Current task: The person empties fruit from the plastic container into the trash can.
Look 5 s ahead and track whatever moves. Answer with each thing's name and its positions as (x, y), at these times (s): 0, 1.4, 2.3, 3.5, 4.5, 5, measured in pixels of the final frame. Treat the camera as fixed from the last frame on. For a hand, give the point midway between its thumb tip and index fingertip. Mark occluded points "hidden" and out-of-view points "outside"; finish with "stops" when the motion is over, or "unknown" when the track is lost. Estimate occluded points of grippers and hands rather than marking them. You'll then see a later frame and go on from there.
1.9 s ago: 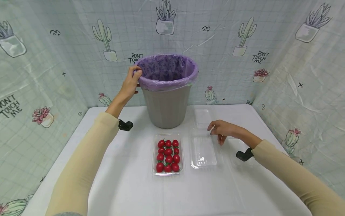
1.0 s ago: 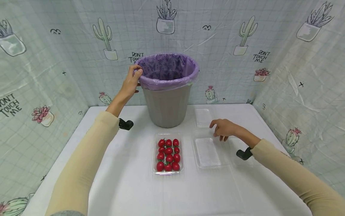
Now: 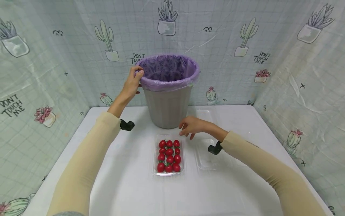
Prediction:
clear plastic fruit container: (169, 155) (169, 155) (171, 144) (179, 121) (173, 83) (167, 68)
bunch of red cherry tomatoes: (169, 156) (169, 156) (171, 145) (178, 124) (173, 87) (166, 70)
right hand: (178, 132) (173, 138) (177, 127) (185, 103) (185, 70) (183, 59)

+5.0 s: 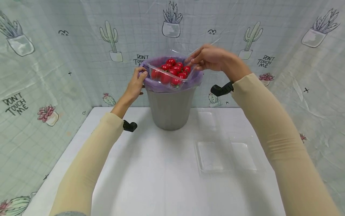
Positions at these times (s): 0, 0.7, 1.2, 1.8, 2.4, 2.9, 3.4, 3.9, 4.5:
clear plastic fruit container: (171, 70) (172, 60) (170, 59) (170, 55) (173, 53) stops
bunch of red cherry tomatoes: (171, 71) (172, 60) (169, 59) (169, 55) (172, 55) stops
right hand: (188, 61) (189, 56) (186, 56) (189, 54) (190, 54) (192, 52) stops

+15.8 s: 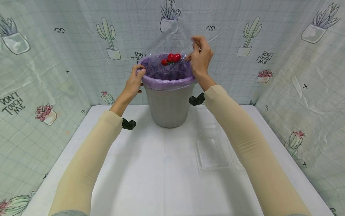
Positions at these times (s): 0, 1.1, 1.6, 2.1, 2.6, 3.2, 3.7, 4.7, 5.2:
right hand: (192, 39) (191, 38) (191, 38) (191, 38) (190, 37) (190, 38) (191, 37) (195, 35) (199, 36)

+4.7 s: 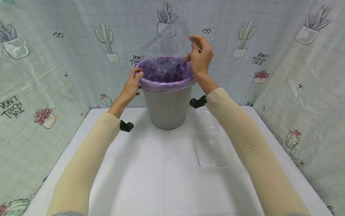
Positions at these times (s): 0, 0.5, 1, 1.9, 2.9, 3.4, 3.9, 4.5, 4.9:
clear plastic fruit container: (168, 47) (169, 47) (167, 56) (165, 82) (164, 115) (165, 133) (164, 146) (167, 155) (166, 156)
right hand: (190, 39) (195, 39) (193, 48) (191, 68) (180, 100) (175, 115) (172, 126) (170, 137) (171, 138)

